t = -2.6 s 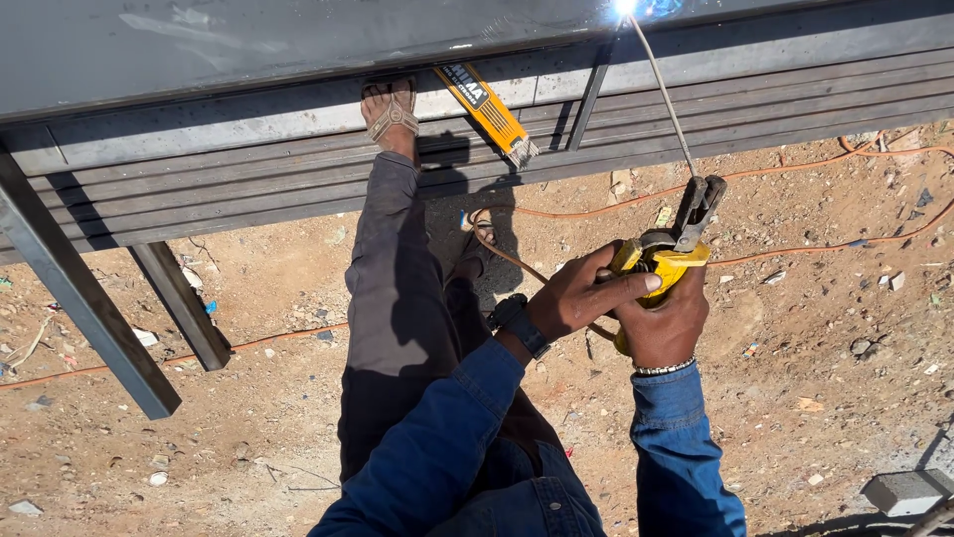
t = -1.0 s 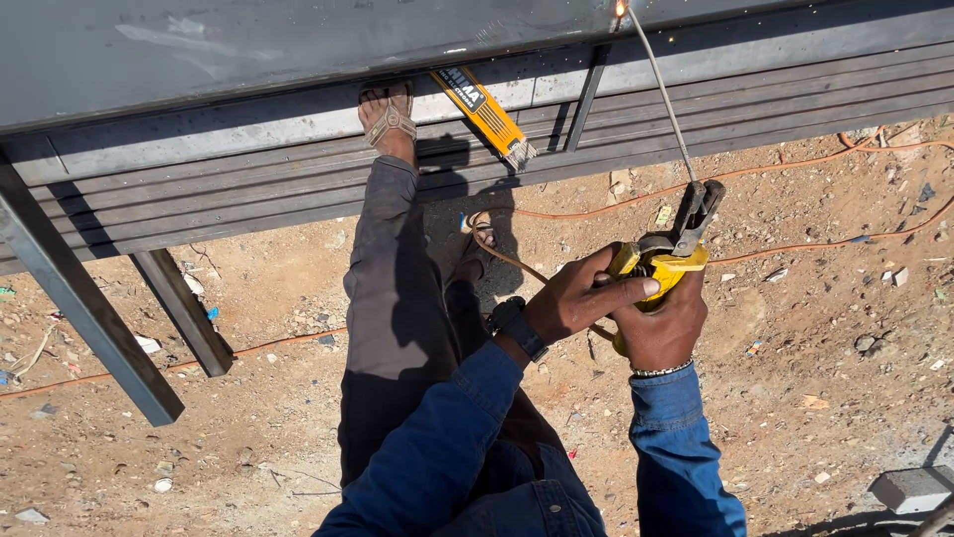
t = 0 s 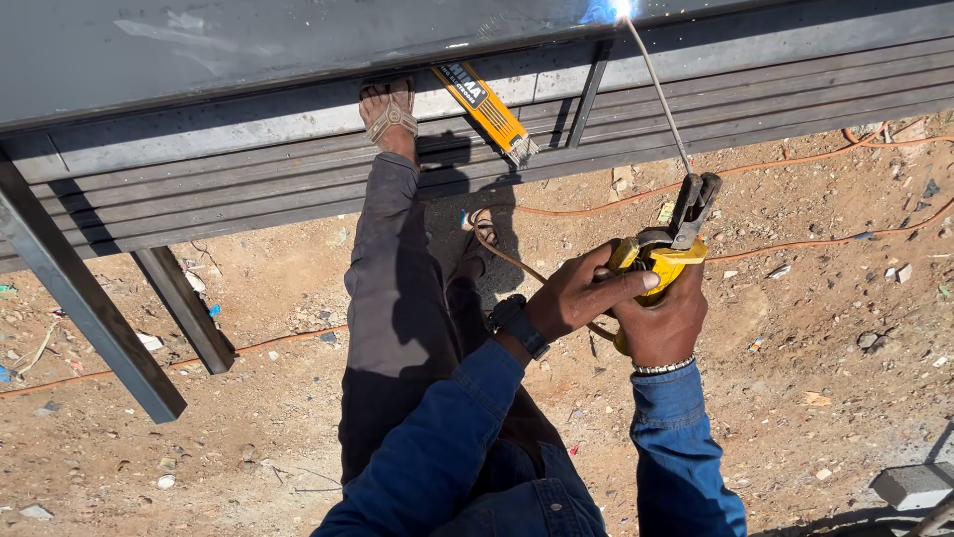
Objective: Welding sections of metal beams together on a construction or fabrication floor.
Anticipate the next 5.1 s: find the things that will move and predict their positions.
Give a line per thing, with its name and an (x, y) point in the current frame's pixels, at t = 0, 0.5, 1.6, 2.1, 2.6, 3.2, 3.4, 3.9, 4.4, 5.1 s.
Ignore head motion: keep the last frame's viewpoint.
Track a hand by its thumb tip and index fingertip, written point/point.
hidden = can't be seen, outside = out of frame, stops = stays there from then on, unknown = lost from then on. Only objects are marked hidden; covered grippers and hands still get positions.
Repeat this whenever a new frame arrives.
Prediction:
yellow electrode holder with welding rod: (665, 252) (668, 256) (666, 253) (666, 253) (667, 253) (714, 309) (735, 306) (392, 175) (394, 226) (416, 159)
L-shaped steel chipping hammer: (592, 90) (592, 90) (592, 90) (592, 90) (592, 90) (592, 90) (592, 90) (592, 90) (599, 138) (638, 222)
left hand: (647, 281)/(652, 260) (648, 284)/(653, 264) (646, 281)/(653, 258) (647, 281)/(653, 260) (650, 280)/(653, 258) (669, 338)/(665, 284) (662, 371)/(663, 294) (464, 207)/(452, 203) (452, 249)/(437, 235) (464, 196)/(454, 190)
right hand: (601, 273)/(661, 240) (604, 273)/(662, 241) (604, 273)/(663, 242) (604, 272)/(663, 241) (607, 272)/(666, 241) (770, 304)/(725, 276) (754, 322)/(732, 286) (626, 188)/(621, 183) (585, 146)/(597, 142) (611, 284)/(610, 278)

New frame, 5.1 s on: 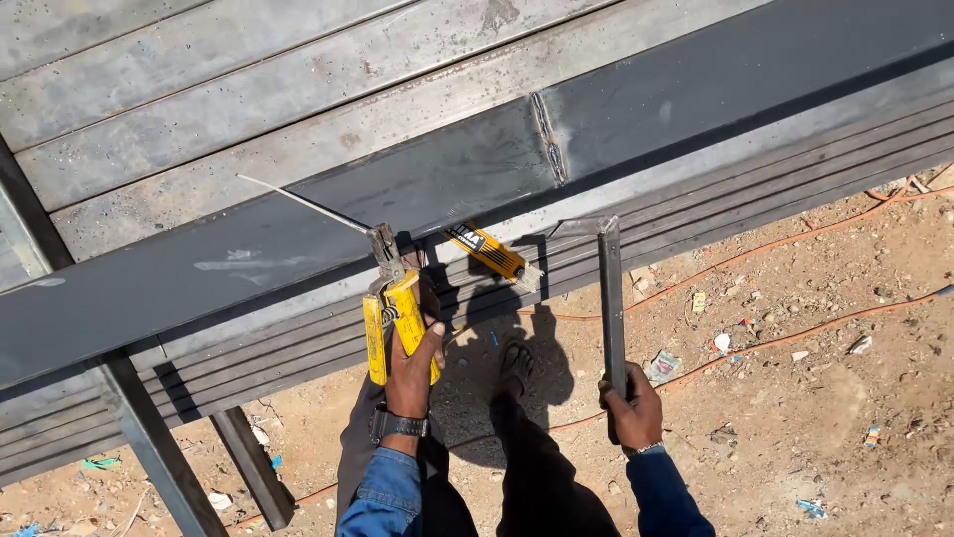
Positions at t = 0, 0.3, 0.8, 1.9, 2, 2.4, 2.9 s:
yellow electrode holder with welding rod: (395, 303) (393, 313) (401, 313) (413, 306) (417, 314) (415, 307) (410, 302)
L-shaped steel chipping hammer: (613, 321) (643, 220) (641, 142) (594, 209) (607, 200) (591, 219) (600, 229)
left hand: (438, 327)/(432, 321) (432, 330)/(427, 327) (443, 333)/(436, 327) (457, 330)/(453, 325) stops
right hand: (602, 382)/(601, 376) (600, 292)/(606, 295) (595, 227)/(604, 235) (583, 271)/(594, 277) (588, 266)/(596, 275) (583, 282)/(593, 285) (587, 297)/(597, 304)

